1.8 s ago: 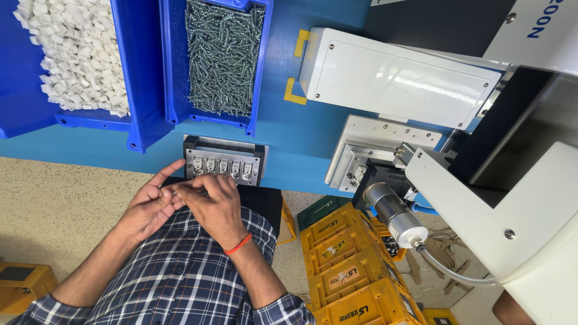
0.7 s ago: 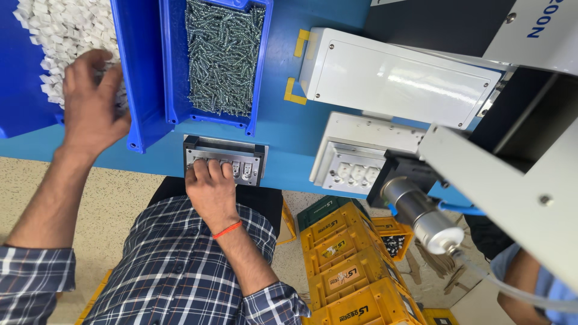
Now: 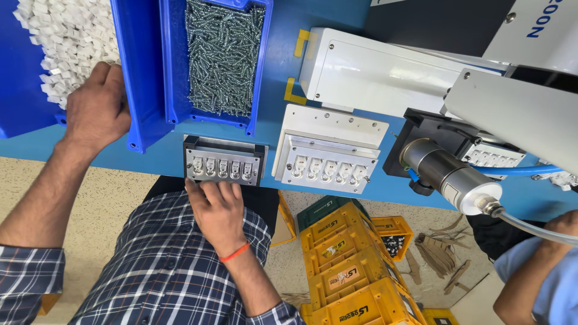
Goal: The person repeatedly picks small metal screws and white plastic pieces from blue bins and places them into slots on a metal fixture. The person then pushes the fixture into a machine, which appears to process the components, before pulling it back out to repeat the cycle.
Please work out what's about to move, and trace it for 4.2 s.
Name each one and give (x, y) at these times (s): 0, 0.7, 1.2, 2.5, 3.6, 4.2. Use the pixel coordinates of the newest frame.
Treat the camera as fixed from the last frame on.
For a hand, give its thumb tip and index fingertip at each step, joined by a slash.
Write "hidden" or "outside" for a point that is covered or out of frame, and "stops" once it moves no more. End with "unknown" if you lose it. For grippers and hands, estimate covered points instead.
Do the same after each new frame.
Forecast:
handful of small white plastic pieces: hidden (56, 49) (71, 109) (205, 211) (177, 196) (177, 195)
left hand: (125, 95)/(119, 84) (43, 28)/(49, 47) (60, 101)/(65, 106) (221, 218)/(222, 214) (175, 191)/(188, 189) (173, 194)/(182, 185)
right hand: (191, 190)/(189, 179) (193, 202)/(198, 193) (226, 211)/(233, 199) (228, 223)/(227, 212) (253, 180)/(253, 174) (245, 176)/(246, 169)

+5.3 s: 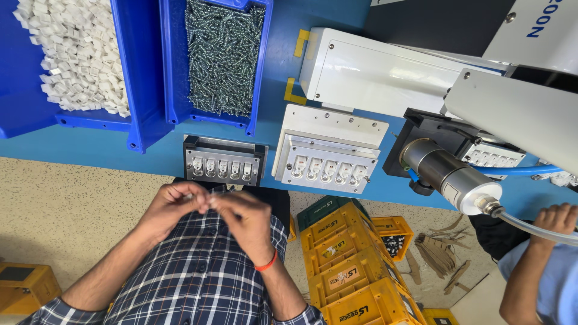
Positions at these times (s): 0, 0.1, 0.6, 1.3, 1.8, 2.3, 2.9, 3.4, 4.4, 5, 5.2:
handful of small white plastic pieces: (195, 198) (195, 192) (175, 197) (178, 188) (182, 190) (179, 196) (171, 189) (161, 188) (177, 183) (166, 188) (164, 188)
left hand: (205, 201)/(207, 200) (193, 190)/(203, 186) (172, 189)/(184, 190) (173, 182)/(187, 183) (176, 186)/(187, 189) (189, 199)/(197, 190) (167, 185)/(183, 179) (161, 192)/(167, 181) (188, 190)/(188, 180) (163, 188)/(175, 175) (158, 190)/(174, 171)
right hand: (215, 203)/(212, 197) (234, 185)/(233, 179) (235, 172)/(235, 165) (235, 172)/(234, 166) (233, 172)/(239, 163) (196, 203)/(197, 194) (223, 177)/(222, 172) (222, 170)/(222, 165) (196, 189)/(193, 182) (212, 165)/(209, 160) (211, 163)/(206, 161)

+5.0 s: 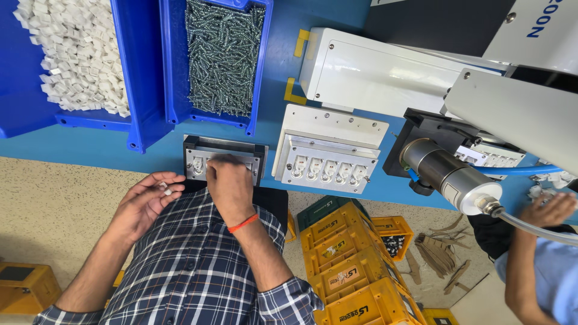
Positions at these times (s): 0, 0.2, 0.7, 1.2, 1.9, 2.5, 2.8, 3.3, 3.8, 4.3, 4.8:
handful of small white plastic pieces: (165, 189) (163, 189) (165, 193) (138, 179) hidden hidden hidden hidden hidden hidden hidden
bunch of white plastic assemblies: hidden hidden hidden hidden hidden hidden hidden (222, 169) (181, 178) (141, 180) hidden
left hand: (163, 188)/(175, 176) (157, 191)/(174, 171) (159, 196)/(180, 171) (131, 185)/(144, 153) (135, 177)/(134, 168) (190, 178)/(187, 162) (196, 172)/(193, 157) (207, 183)/(203, 164) (168, 177)/(182, 172) (134, 168)/(153, 169) outside/(8, 148)
right hand: (211, 166)/(208, 161) (211, 164)/(206, 162) (171, 198)/(165, 181) (179, 185)/(177, 172) (197, 166)/(194, 162) (196, 165)/(195, 162) (202, 171)/(205, 161) (237, 188)/(242, 174) (247, 176)/(248, 163) (148, 191)/(131, 178) (212, 178)/(205, 157)

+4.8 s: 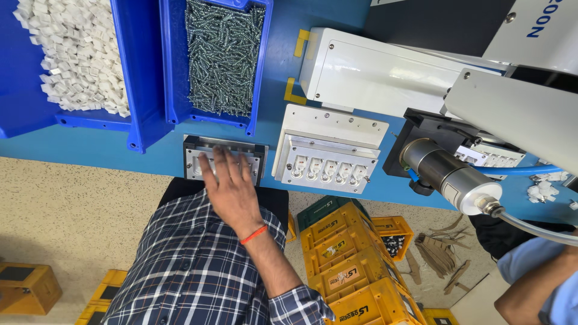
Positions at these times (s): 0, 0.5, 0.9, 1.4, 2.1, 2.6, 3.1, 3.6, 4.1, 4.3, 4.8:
metal five-slot fixture plate: (223, 166) (232, 194) (419, 194) hidden hidden hidden hidden hidden hidden hidden hidden
metal five-slot fixture plate: (329, 170) (329, 170) (329, 170) (340, 177) (229, 177) (229, 172) (229, 166) stops
metal five-slot fixture plate: (472, 157) (472, 157) (472, 157) (477, 160) (391, 215) (332, 177) (334, 169) stops
handful of small metal screws: hidden hidden hidden hidden hidden hidden hidden hidden hidden (230, 80) (223, 93)
left hand: outside/(8, 148) (104, 165)/(110, 165) (310, 209)/(312, 167) (325, 177)/(340, 156) (222, 194)/(225, 158) (223, 187)/(227, 153) (235, 203)/(226, 179) (226, 206)/(225, 193) (232, 94)/(237, 68) (228, 87)/(231, 74) (209, 91)/(216, 93)
right hand: (213, 178)/(206, 157) (234, 195)/(233, 179) (419, 196)/(430, 194) (436, 170)/(445, 159) (373, 223)/(395, 199) (322, 193)/(323, 150) (422, 157)/(442, 147) (471, 106)/(496, 92) (384, 186)/(389, 180) (374, 203)/(381, 193) (369, 196)/(371, 187)

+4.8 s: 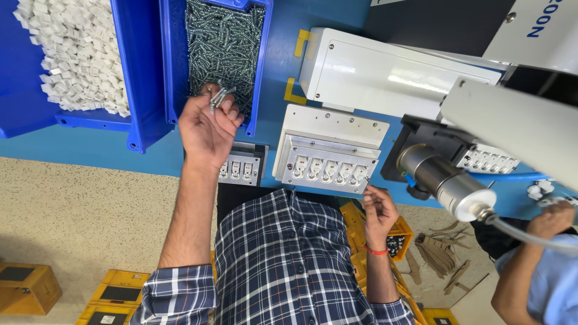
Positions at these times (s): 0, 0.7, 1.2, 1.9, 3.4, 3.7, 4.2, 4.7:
handful of small metal screws: (219, 96) (221, 89) (228, 162) (206, 196) (205, 189) (191, 186) (200, 191) (191, 180)
left hand: (206, 93)/(213, 95) (224, 90)/(229, 74) (233, 170)/(242, 164) (212, 202)/(224, 196) (214, 197)/(220, 188) (197, 191)/(207, 187) (201, 199)/(207, 187) (194, 186)/(201, 177)
right hand: (366, 196)/(369, 188) (338, 199)/(342, 193) (275, 218)/(280, 208) (235, 206)/(237, 200) (227, 199)/(228, 191) (238, 182)/(238, 174) (211, 196)/(211, 181) (217, 190)/(223, 184)

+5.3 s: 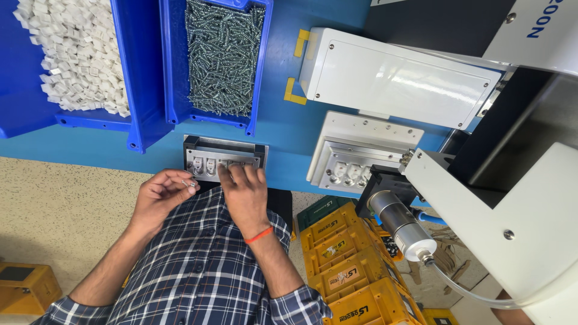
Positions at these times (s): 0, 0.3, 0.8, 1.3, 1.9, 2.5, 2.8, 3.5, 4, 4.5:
handful of small metal screws: (191, 182) (194, 188) (180, 175) (174, 174) hidden hidden hidden hidden hidden (141, 160)
left hand: (191, 191)/(190, 178) (195, 197)/(198, 183) (181, 180)/(185, 170) (169, 174)/(167, 166) (166, 147)/(180, 128) (175, 123)/(178, 116) (180, 131)/(182, 116) (185, 119)/(183, 119) (186, 131)/(184, 122) (141, 166)/(141, 159)
right hand: (226, 179)/(222, 168) (207, 196)/(200, 189) (211, 182)/(215, 178) (213, 175)/(213, 170) (215, 139)/(210, 122) (215, 139)/(212, 132) (219, 146)/(214, 133) (204, 131)/(202, 125) (194, 134)/(193, 131) (197, 177)/(196, 173)

